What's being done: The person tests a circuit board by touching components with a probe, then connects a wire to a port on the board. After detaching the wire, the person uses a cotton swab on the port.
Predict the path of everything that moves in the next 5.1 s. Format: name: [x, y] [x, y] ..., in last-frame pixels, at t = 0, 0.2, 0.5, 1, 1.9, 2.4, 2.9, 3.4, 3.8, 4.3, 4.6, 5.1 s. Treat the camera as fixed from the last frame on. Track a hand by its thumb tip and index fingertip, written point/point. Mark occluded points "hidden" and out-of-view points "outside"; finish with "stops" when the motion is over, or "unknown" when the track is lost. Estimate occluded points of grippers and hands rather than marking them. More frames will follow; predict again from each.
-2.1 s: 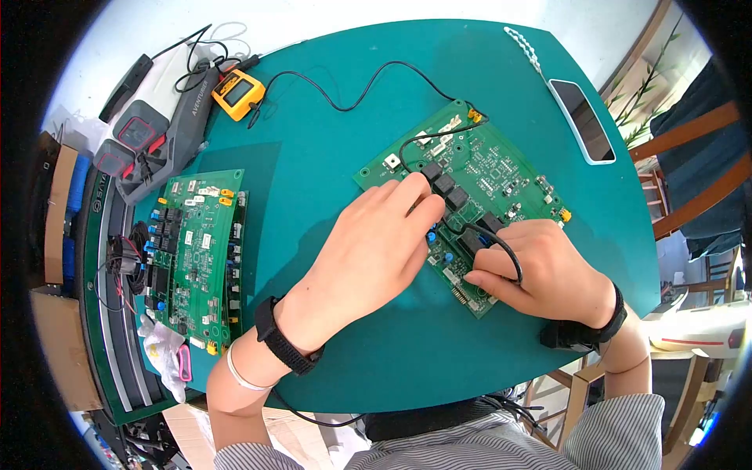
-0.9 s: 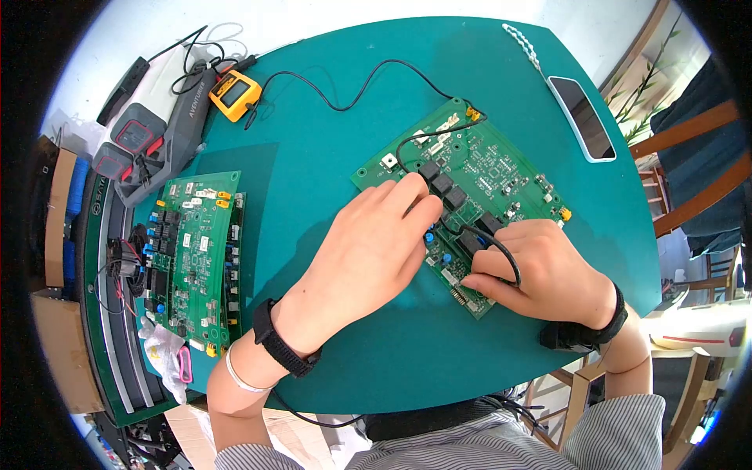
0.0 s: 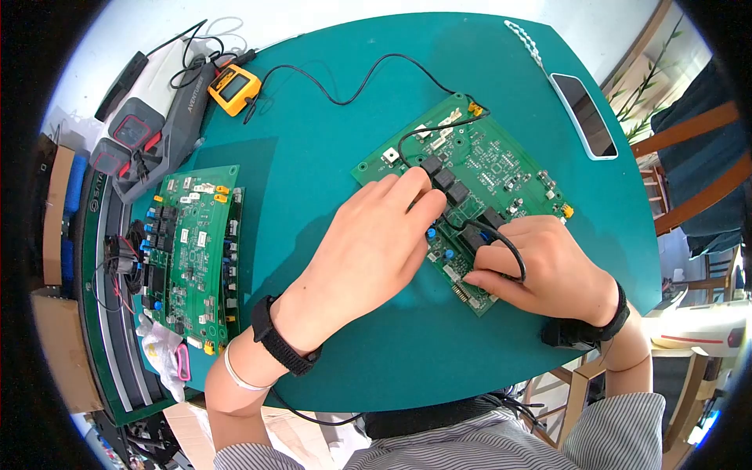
black flexible probe with cable: [502, 237] [502, 237] [503, 236] [503, 236] [506, 208] [515, 207] [514, 208] [507, 221] [506, 229] [496, 240] [489, 246] [489, 248]
right hand: [468, 281]/[495, 273] [467, 281]/[496, 274] [467, 280]/[495, 273] [467, 281]/[491, 269] [473, 275]/[510, 263] [490, 258]/[512, 255] [484, 262]/[512, 255] [477, 272]/[508, 259] [476, 274]/[510, 261] [473, 279]/[505, 266] [470, 281]/[502, 270] [475, 284]/[499, 272]

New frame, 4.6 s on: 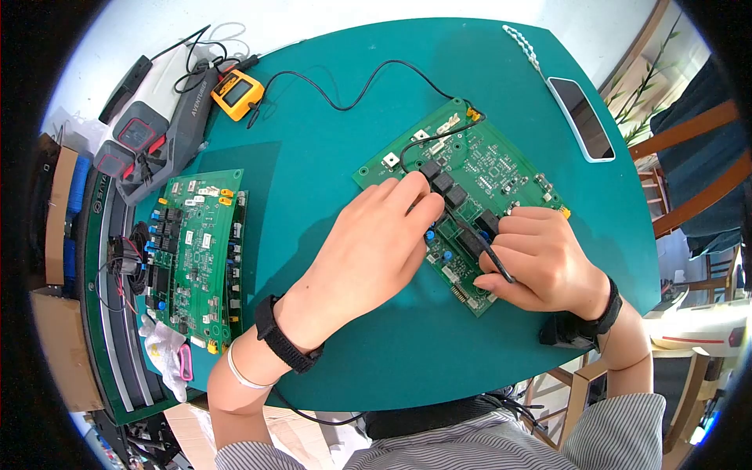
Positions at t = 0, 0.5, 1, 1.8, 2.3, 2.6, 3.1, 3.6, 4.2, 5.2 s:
black flexible probe with cable: [485, 247] [485, 249] [555, 205] [506, 219] [496, 239] [485, 245] [503, 240] [511, 243] [511, 249] [516, 246]
right hand: [468, 281]/[498, 270] [473, 284]/[495, 273] [495, 303]/[518, 273] [479, 283]/[490, 278] [464, 290]/[494, 281] [460, 294]/[493, 285] [462, 297]/[485, 286] [462, 303]/[483, 290] [459, 309]/[482, 294] [461, 303]/[477, 285]

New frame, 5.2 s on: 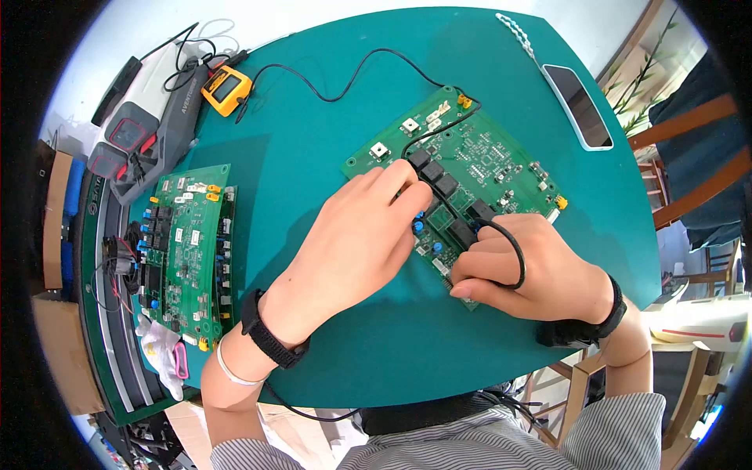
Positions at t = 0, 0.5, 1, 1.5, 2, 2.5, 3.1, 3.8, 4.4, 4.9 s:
black flexible probe with cable: [510, 237] [504, 240] [498, 245] [499, 247] [502, 246] [500, 244] [510, 248] [508, 251] [509, 249] [522, 218]

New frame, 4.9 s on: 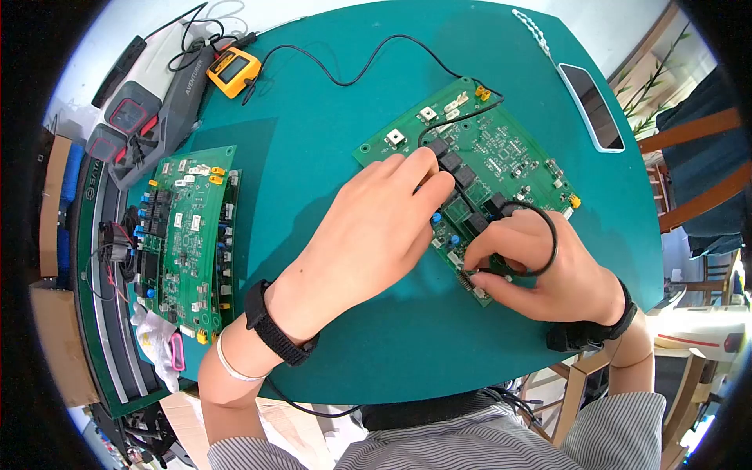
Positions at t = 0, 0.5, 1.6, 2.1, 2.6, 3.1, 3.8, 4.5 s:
black flexible probe with cable: [543, 215] [511, 227] [456, 241] [452, 243] stops
right hand: [477, 283]/[481, 269] [470, 279]/[464, 264] [469, 290]/[478, 273] [467, 294]/[477, 276] stops

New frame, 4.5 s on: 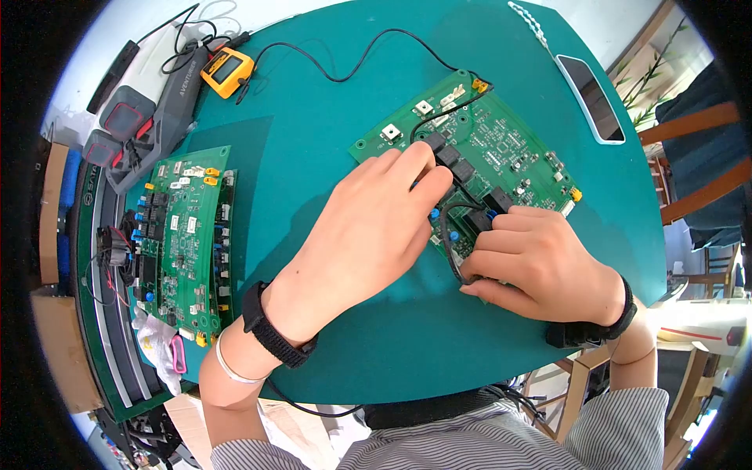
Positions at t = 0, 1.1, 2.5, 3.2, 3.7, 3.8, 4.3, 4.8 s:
black flexible probe with cable: [447, 240] [443, 238] [495, 224] [469, 236] [466, 239] [468, 235] [473, 235] [472, 240]

